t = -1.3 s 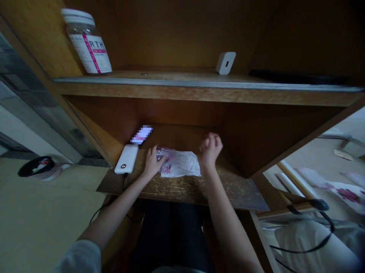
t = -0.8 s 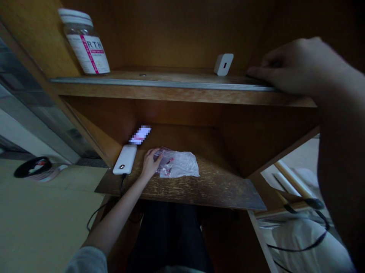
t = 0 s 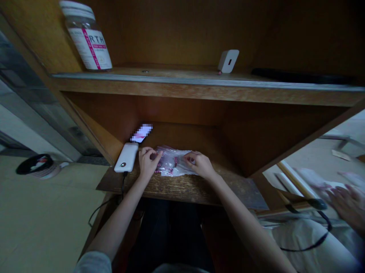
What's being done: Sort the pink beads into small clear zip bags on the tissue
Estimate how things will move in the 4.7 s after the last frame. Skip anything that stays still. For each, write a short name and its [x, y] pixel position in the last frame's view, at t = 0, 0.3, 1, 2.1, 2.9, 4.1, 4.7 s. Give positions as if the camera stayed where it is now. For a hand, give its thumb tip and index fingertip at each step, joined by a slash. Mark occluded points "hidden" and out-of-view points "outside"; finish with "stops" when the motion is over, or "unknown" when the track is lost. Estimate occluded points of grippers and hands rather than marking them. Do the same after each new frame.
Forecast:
bunch of clear zip bags with pink beads: [167, 161] [167, 160] [159, 159] [161, 162] stops
left hand: [162, 152]/[157, 155] [166, 157]/[161, 160] [153, 157]/[151, 154] [148, 155]/[148, 156] stops
right hand: [185, 159]/[184, 159] [177, 165]/[175, 162] [182, 160]/[180, 157] [206, 146]/[201, 152] [208, 145]/[202, 152] [209, 146]/[203, 152] [201, 151]/[209, 145]

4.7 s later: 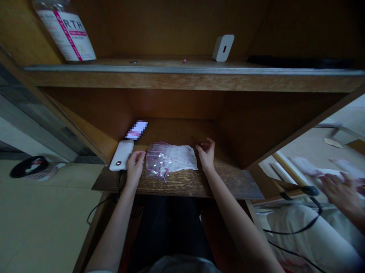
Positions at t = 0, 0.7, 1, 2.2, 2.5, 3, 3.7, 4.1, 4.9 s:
right hand: [198, 145]/[205, 139] [195, 153]/[196, 142] [195, 153]/[196, 142] [199, 154]/[197, 143] [199, 154]/[197, 143] [199, 155]/[197, 143] [198, 147]/[197, 145] stops

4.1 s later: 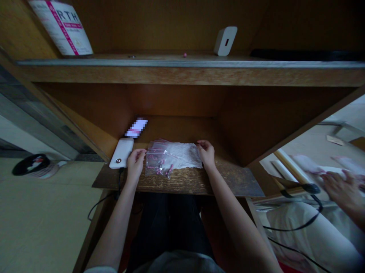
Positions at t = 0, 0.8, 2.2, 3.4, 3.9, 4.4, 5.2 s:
left hand: [144, 151]/[145, 151] [144, 151]/[145, 151] [144, 151]/[145, 151] [150, 155]/[145, 151] stops
right hand: [198, 145]/[197, 143] [199, 145]/[197, 143] [198, 145]/[197, 143] [178, 155]/[178, 154] [171, 158]/[172, 156] [156, 155]/[158, 156] [156, 153]/[153, 148]

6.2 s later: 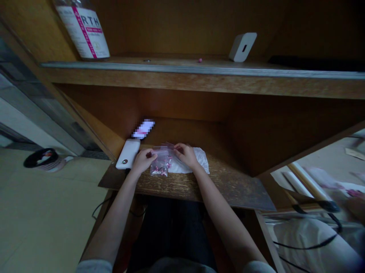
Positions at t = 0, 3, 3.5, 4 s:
right hand: [174, 151]/[173, 149] [178, 154]/[175, 139] stops

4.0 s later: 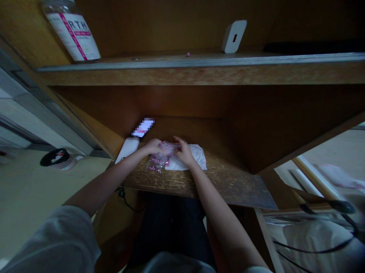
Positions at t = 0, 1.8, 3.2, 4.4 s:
bunch of clear zip bags with pink beads: [163, 155] [173, 135] stops
right hand: [177, 152]/[172, 137] [179, 136]/[179, 134] [172, 142]/[180, 129] [176, 142]/[177, 131]

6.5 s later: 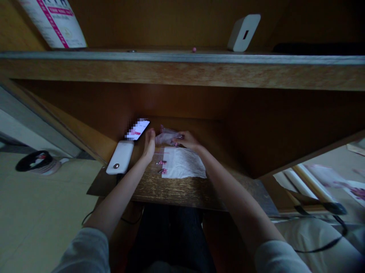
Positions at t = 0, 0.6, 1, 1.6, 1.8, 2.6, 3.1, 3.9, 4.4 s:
bunch of clear zip bags with pink beads: [168, 136] hidden hidden [170, 140] [171, 139] [174, 140] [173, 139] [169, 139] [168, 139]
clear zip bag with a few pink beads: [161, 166] [163, 166] [160, 163] [158, 159] [157, 156] hidden hidden hidden hidden
left hand: [150, 131]/[153, 129] [171, 169]/[168, 156] [166, 164]/[167, 163] [162, 168]/[165, 164] [160, 165]/[163, 164] [188, 148]/[183, 137] [182, 148]/[185, 143] [175, 144]/[175, 144] [175, 143]/[176, 145]

